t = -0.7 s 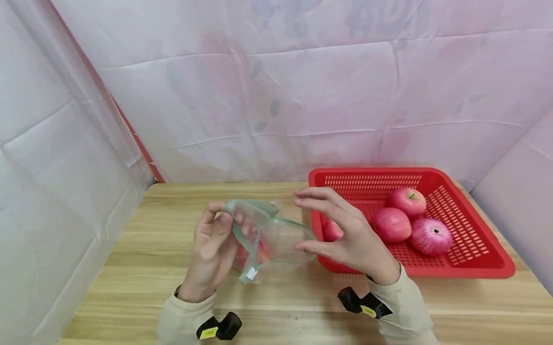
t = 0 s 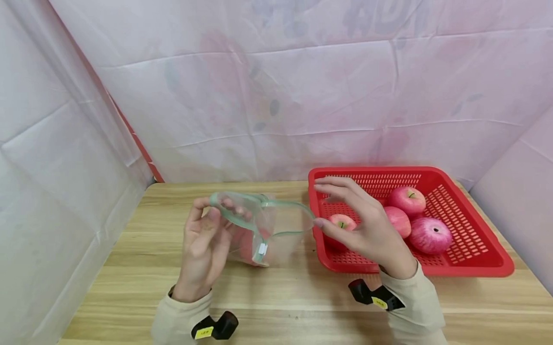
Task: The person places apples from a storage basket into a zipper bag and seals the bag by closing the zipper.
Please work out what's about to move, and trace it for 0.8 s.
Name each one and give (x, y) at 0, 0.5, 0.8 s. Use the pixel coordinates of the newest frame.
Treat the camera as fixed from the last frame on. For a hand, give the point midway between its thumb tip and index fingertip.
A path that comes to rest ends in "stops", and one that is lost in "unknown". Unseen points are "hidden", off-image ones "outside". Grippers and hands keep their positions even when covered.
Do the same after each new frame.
clear zipper bag with green trim: (262, 230) (261, 220) (262, 219)
right hand: (326, 208) (339, 200) (352, 198)

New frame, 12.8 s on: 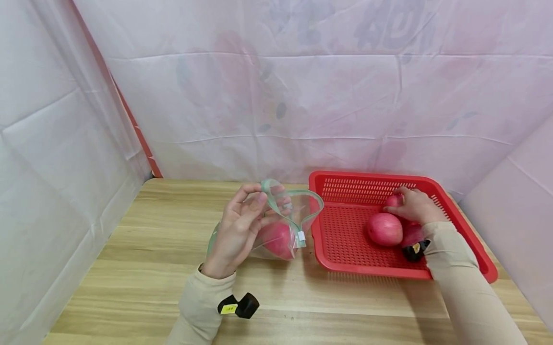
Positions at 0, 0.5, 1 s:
red apple: (397, 203) (397, 200) (392, 191)
right hand: (403, 202) (402, 201) (397, 189)

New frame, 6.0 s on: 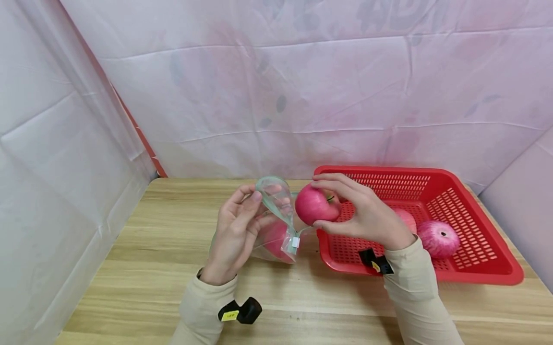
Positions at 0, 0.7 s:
red apple: (317, 205) (311, 224)

